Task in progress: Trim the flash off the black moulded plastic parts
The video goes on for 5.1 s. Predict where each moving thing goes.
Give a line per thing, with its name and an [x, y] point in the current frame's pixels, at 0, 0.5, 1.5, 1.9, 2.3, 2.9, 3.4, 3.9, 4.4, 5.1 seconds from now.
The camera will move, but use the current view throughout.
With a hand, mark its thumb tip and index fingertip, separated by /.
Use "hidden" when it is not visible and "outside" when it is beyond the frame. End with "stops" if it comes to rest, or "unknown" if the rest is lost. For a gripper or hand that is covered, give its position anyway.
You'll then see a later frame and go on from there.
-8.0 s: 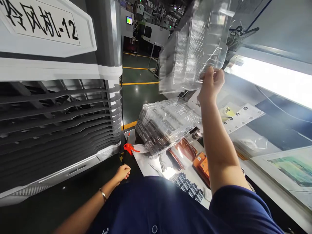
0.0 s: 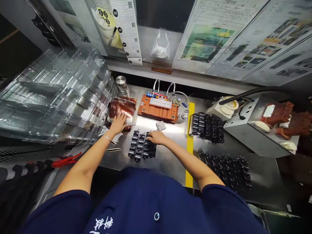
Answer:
amber film strip: hidden [124, 114] [135, 134] [147, 135] [163, 124] [165, 108] [162, 102] [162, 102] [162, 103] [159, 102]
black moulded plastic part: [153, 146] [153, 146] [153, 146] [153, 146] [153, 146] [153, 146] [153, 146] [153, 146] [153, 146] [162, 126]
left hand: [125, 124]/[127, 116] [127, 128]/[130, 125] [138, 141]/[141, 143] [136, 136]/[136, 137] [114, 114]/[115, 114] [155, 105]/[157, 113] [153, 104]/[150, 104] [152, 103]/[150, 103] unknown
right hand: [147, 139]/[148, 139] [130, 119]/[131, 121] [139, 139]/[139, 143] [151, 137]/[152, 138] [175, 129]/[173, 131] [172, 112]/[173, 113] [171, 109]/[172, 110] [171, 109]/[171, 110] [170, 109]/[172, 111] [160, 130]/[161, 126]

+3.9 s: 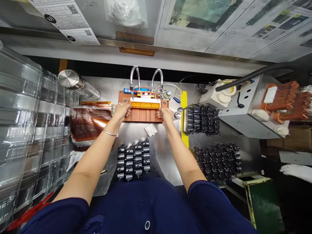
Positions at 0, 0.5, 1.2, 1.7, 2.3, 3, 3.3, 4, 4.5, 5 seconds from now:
black moulded plastic part: [146, 156] [146, 156] [151, 132] [147, 106] [147, 106] [147, 141] [139, 150] [25, 193] outside outside
right hand: [159, 109]/[160, 110] [158, 108]/[161, 110] [150, 143]/[151, 135] [157, 114]/[157, 109] [180, 98]/[179, 95] [158, 149]/[155, 141] [123, 209]/[116, 186] [113, 178]/[116, 166] [95, 148]/[91, 133] [97, 163]/[90, 156]

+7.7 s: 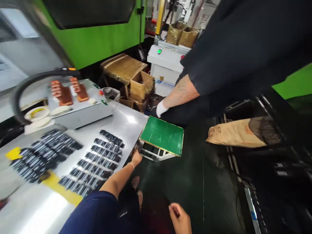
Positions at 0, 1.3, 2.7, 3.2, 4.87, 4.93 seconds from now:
right hand: [168, 204]/[167, 209] outside outside outside outside outside

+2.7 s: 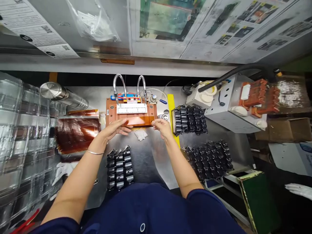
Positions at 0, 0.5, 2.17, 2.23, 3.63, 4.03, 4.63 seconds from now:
amber film strip: [139, 122] [131, 111] [130, 112] [130, 112] hidden hidden hidden
black moulded plastic part: [128, 165] [128, 165] [130, 160] [132, 158] [134, 111] [134, 128] [106, 159]
left hand: [131, 119]/[132, 124] [119, 114]/[116, 116] [117, 120]/[116, 119] [116, 122]/[115, 122] [122, 114]/[119, 108] [122, 136]/[116, 127] [104, 179]/[97, 176]
right hand: [151, 122]/[154, 123] [145, 113]/[147, 114] [122, 176]/[125, 162] [126, 170]/[128, 161] [162, 102]/[162, 98] [145, 132]/[145, 121] [137, 147]/[137, 139]

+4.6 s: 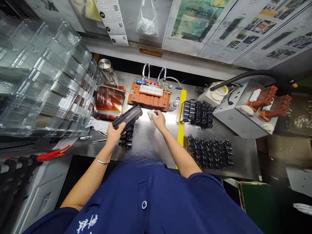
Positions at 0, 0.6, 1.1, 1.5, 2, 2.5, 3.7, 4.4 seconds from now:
amber film strip: hidden hidden hidden hidden hidden hidden [106, 109] [98, 101]
black moulded plastic part: [127, 117] [133, 119] [137, 115] [136, 114] [130, 126] [7, 82] [6, 111] [6, 111]
small white wiping cloth: [152, 114] [178, 104] [134, 132] [137, 128] [156, 115] stops
left hand: [126, 124]/[120, 124] [121, 122]/[124, 123] [126, 121]/[127, 123] [127, 123]/[126, 125] [112, 134]/[119, 132] outside [84, 126]/[86, 125] [106, 114]/[109, 116]
right hand: [150, 118]/[151, 114] [175, 110]/[179, 104] [139, 136]/[137, 127] [140, 134]/[138, 124] [152, 118]/[157, 113] [160, 124]/[164, 121] [111, 112]/[112, 111] [103, 112]/[106, 114]

